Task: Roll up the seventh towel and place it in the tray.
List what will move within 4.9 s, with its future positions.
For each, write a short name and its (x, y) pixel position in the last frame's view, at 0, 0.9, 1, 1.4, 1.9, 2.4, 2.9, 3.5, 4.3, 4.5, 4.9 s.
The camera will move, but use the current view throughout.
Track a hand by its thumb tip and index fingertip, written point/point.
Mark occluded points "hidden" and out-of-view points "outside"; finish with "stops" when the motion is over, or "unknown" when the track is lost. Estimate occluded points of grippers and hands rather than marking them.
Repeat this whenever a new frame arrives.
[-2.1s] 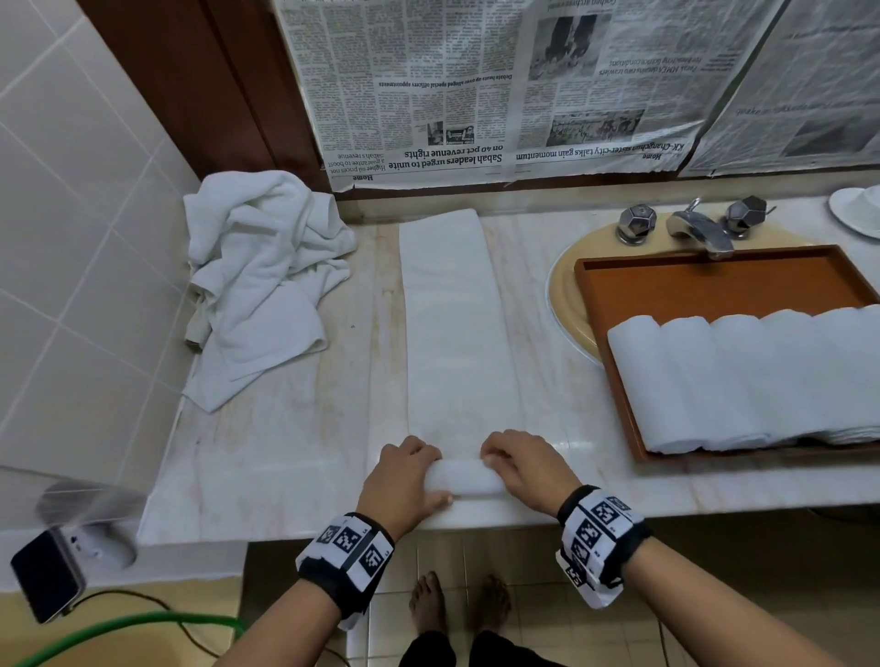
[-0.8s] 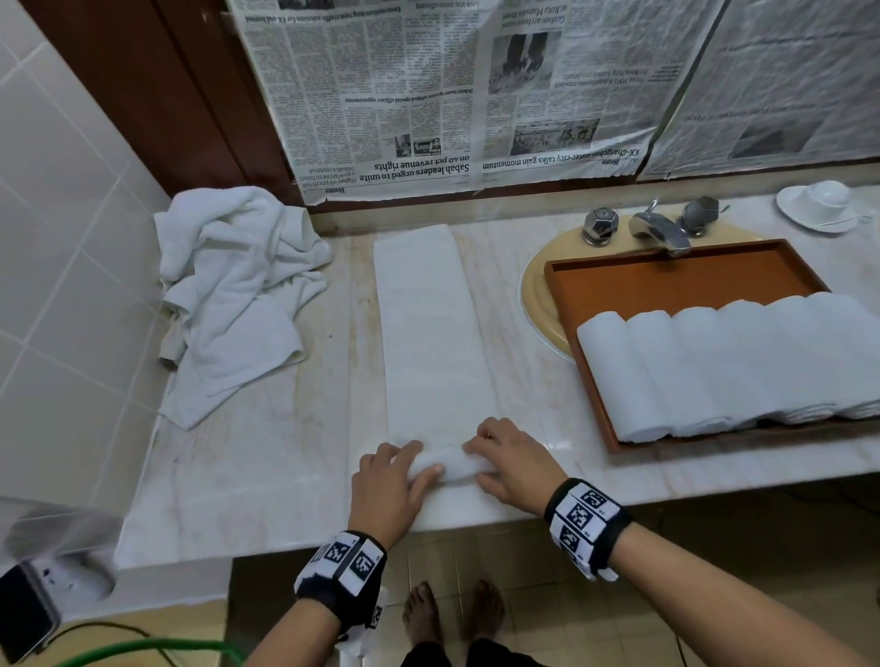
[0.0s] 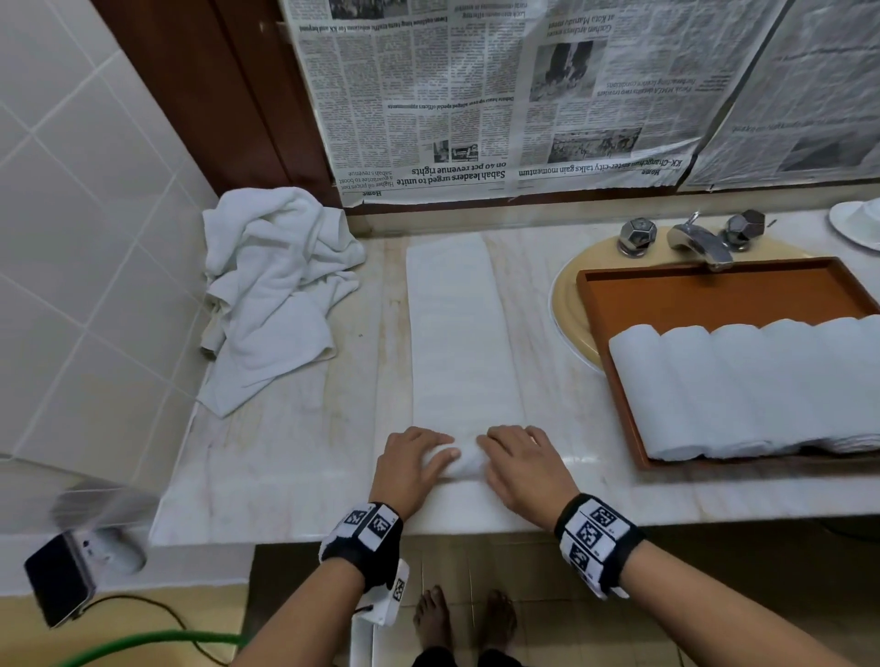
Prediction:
white hand towel: (462, 360) (462, 361) (463, 368) (464, 372) (464, 374) (468, 379) (462, 382) (464, 385) (468, 400) stops
left hand: (456, 452)/(452, 444) (463, 456)/(456, 429) (463, 474)/(457, 440) (467, 463)/(456, 440) (468, 464)/(460, 442) (468, 470)/(455, 436) (467, 464)/(460, 436) (470, 470)/(461, 436) (463, 469)/(455, 445) (462, 452)/(451, 441) (465, 467)/(456, 432)
right hand: (490, 471)/(485, 450) (480, 456)/(481, 435) (479, 460)/(484, 446) (486, 491)/(487, 448) (486, 473)/(490, 434) (477, 459)/(487, 442) (476, 473)/(486, 450) (475, 463)/(487, 437) (469, 469)/(488, 457) (464, 482)/(487, 451) (474, 450)/(481, 442)

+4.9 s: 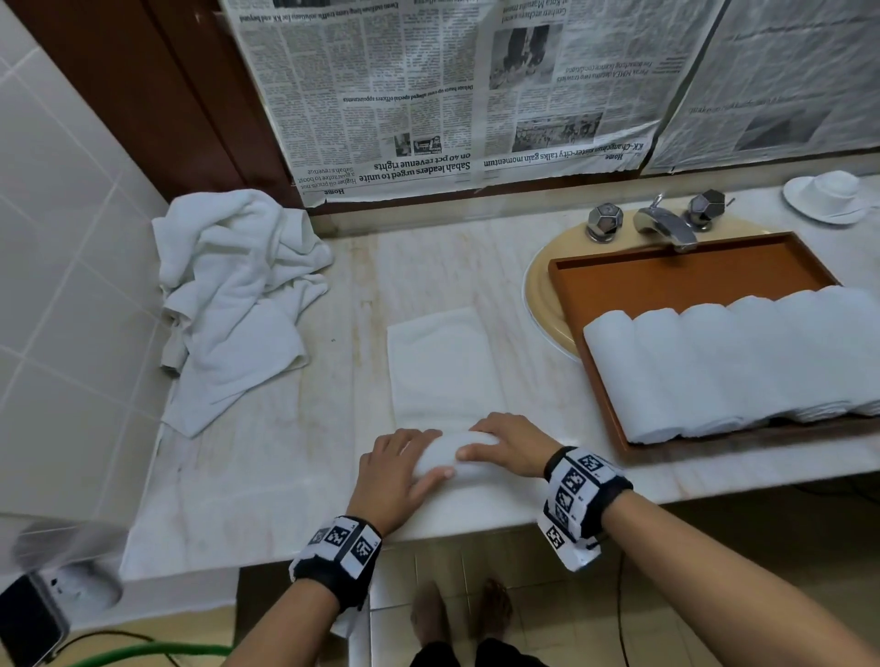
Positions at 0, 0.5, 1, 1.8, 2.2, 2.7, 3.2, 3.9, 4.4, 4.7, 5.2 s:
white hand towel: (445, 403) (446, 404) (448, 419) (450, 422) (460, 438) (460, 429) (460, 428) (463, 438) (461, 440) (461, 434) (469, 455)
left hand: (449, 468)/(438, 432) (453, 469)/(434, 430) (452, 461)/(433, 447) (452, 463)/(440, 434) (463, 483)/(441, 443) (457, 461)/(451, 436) (452, 457)/(442, 425) (457, 448)/(443, 416) (452, 443)/(446, 418) (457, 423)/(445, 415) (468, 431)/(446, 433)
right hand: (457, 450)/(464, 440) (455, 466)/(461, 427) (462, 489)/(475, 447) (481, 496)/(483, 447) (472, 488)/(480, 449) (466, 452)/(483, 454) (457, 467)/(471, 433) (465, 459)/(468, 424) (467, 459)/(481, 423) (470, 439)/(489, 401) (474, 456)/(502, 443)

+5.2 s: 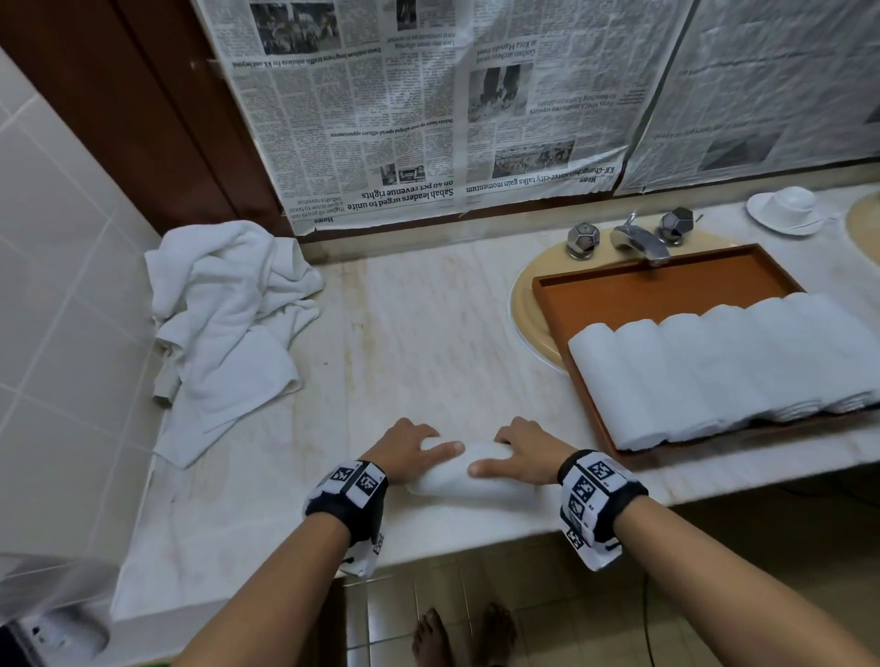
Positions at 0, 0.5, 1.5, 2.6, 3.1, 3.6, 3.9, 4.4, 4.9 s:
white hand towel: (465, 470) (468, 487) (618, 287) (613, 314) (611, 315) (609, 311) (599, 312) stops
left hand: (463, 446)/(440, 450) (459, 483)/(440, 466) (604, 276)/(595, 271) (615, 294)/(583, 308) (597, 291)/(578, 325) (591, 285)/(572, 290) (564, 296)/(541, 292) (419, 344)/(402, 338) (264, 390)/(243, 372)
right hand: (469, 471)/(496, 458) (477, 493)/(490, 465) (642, 274)/(626, 264) (617, 293)/(620, 302) (624, 291)/(626, 305) (628, 290)/(624, 277) (603, 296)/(597, 271) (461, 348)/(464, 317) (324, 382)/(332, 351)

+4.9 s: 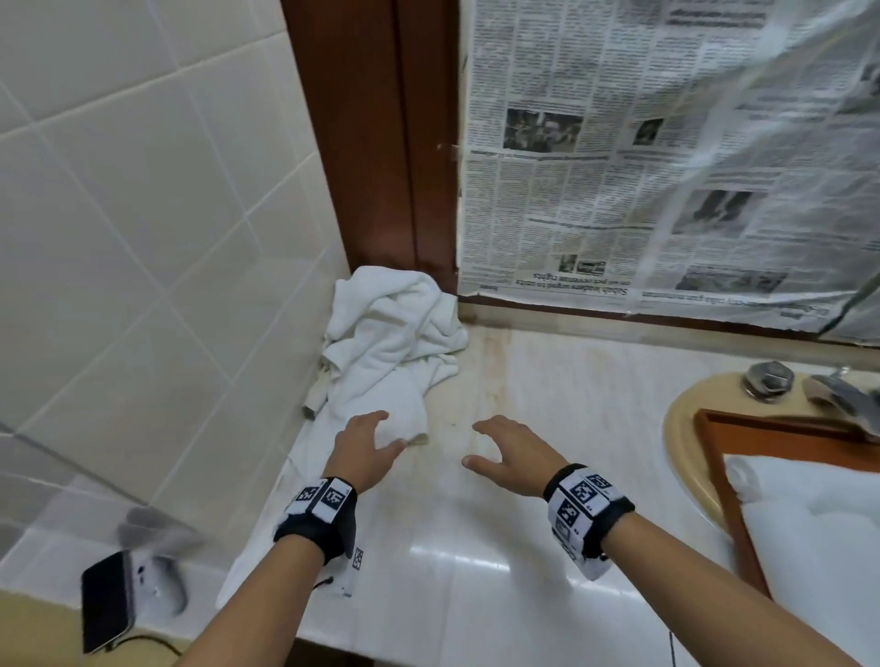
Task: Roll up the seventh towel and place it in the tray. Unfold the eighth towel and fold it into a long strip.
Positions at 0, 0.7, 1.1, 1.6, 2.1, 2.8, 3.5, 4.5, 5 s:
white hand towel: (385, 374) (385, 382) (391, 404) (389, 418) (403, 424) (451, 438) (475, 466) outside (529, 641)
left hand: (402, 440)/(386, 414) (368, 411)/(359, 394) (379, 407)/(383, 394) (373, 442)/(380, 428) (422, 420)/(420, 416) (355, 447)/(357, 450) (460, 444)/(450, 442) outside (504, 607)/(487, 609)
right hand: (465, 456)/(474, 422) (394, 400)/(394, 362) (396, 400)/(399, 399) (417, 399)/(422, 391) (421, 436)/(450, 447) (576, 416)/(576, 428) (515, 464)/(517, 453) outside (575, 642)/(585, 664)

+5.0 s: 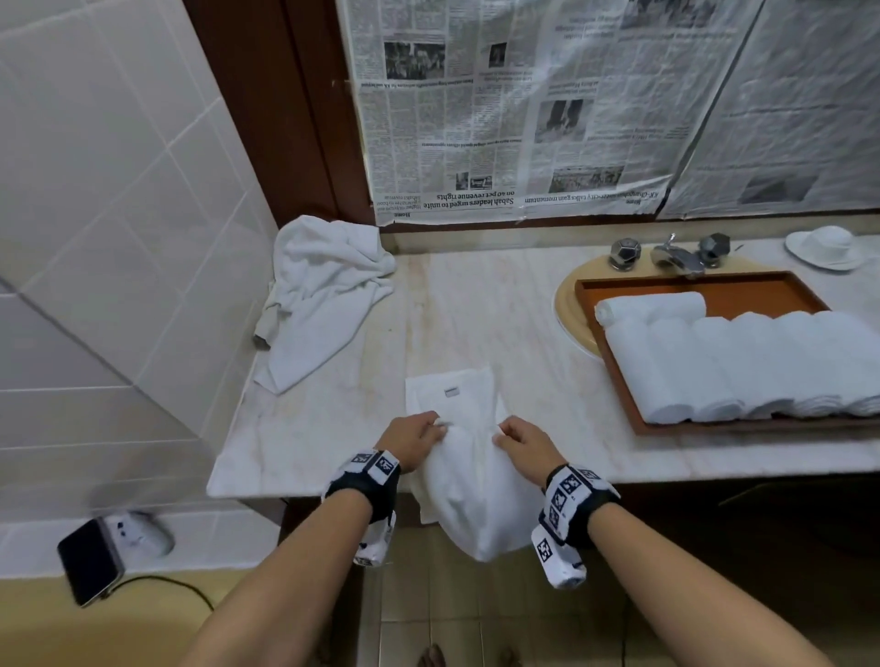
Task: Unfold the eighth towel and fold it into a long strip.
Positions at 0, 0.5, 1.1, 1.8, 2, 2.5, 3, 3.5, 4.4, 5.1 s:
white hand towel: (470, 461) (467, 486) (466, 483) (492, 437) (491, 434) (479, 356) (476, 349) (468, 334) (464, 354) (470, 368)
left hand: (443, 427)/(433, 437) (432, 417)/(428, 432) (425, 429)/(417, 442) (420, 357)/(422, 364) (395, 320)/(400, 327) (287, 54)/(299, 67) (304, 80)/(308, 91) (298, 102)/(298, 108) (360, 200)/(356, 208) (390, 246)/(388, 250)
right hand: (497, 438)/(505, 447) (522, 449)/(524, 455) (500, 435)/(508, 440) (605, 342)/(610, 337) (618, 319)/(617, 315) (726, 110)/(728, 107) (685, 102)/(680, 90) (654, 98)/(645, 100) (571, 194)/(572, 203) (535, 241)/(537, 240)

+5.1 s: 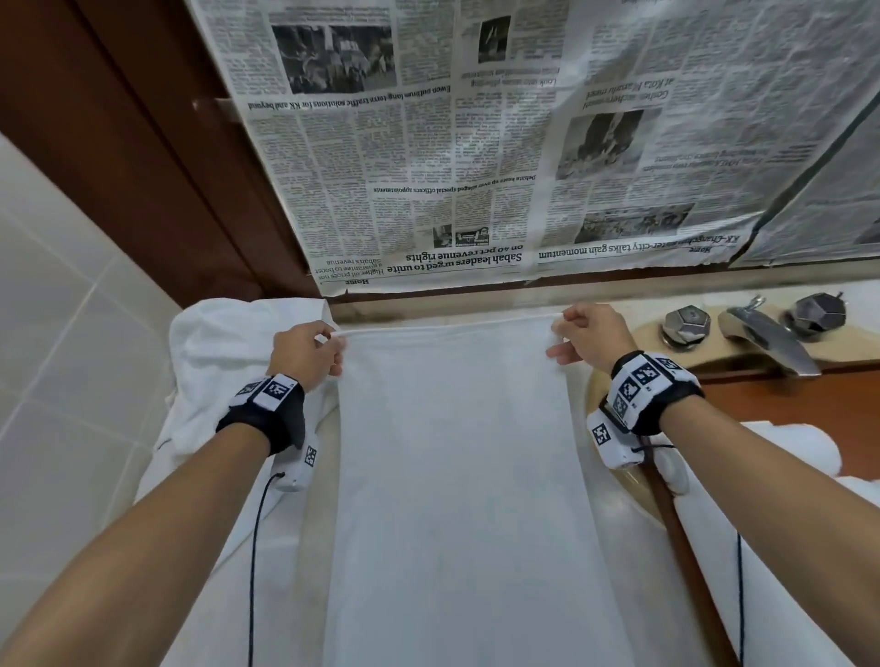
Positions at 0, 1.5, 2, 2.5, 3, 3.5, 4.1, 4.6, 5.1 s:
white hand towel: (465, 488) (467, 518) stops
left hand: (338, 340)/(336, 345) (408, 393)/(391, 363) (424, 426)/(410, 392) (419, 450)/(402, 416) (433, 492)/(417, 449) (440, 553)/(433, 498) (449, 500)/(445, 458) (447, 430)/(437, 394) (393, 378)/(370, 356)
right hand: (557, 325)/(558, 322) (494, 391)/(514, 357) (491, 426)/(501, 387) (489, 460)/(501, 416) (474, 492)/(482, 446) (462, 557)/(464, 496) (460, 516)/(457, 467) (467, 434)/(466, 398) (533, 369)/(548, 345)

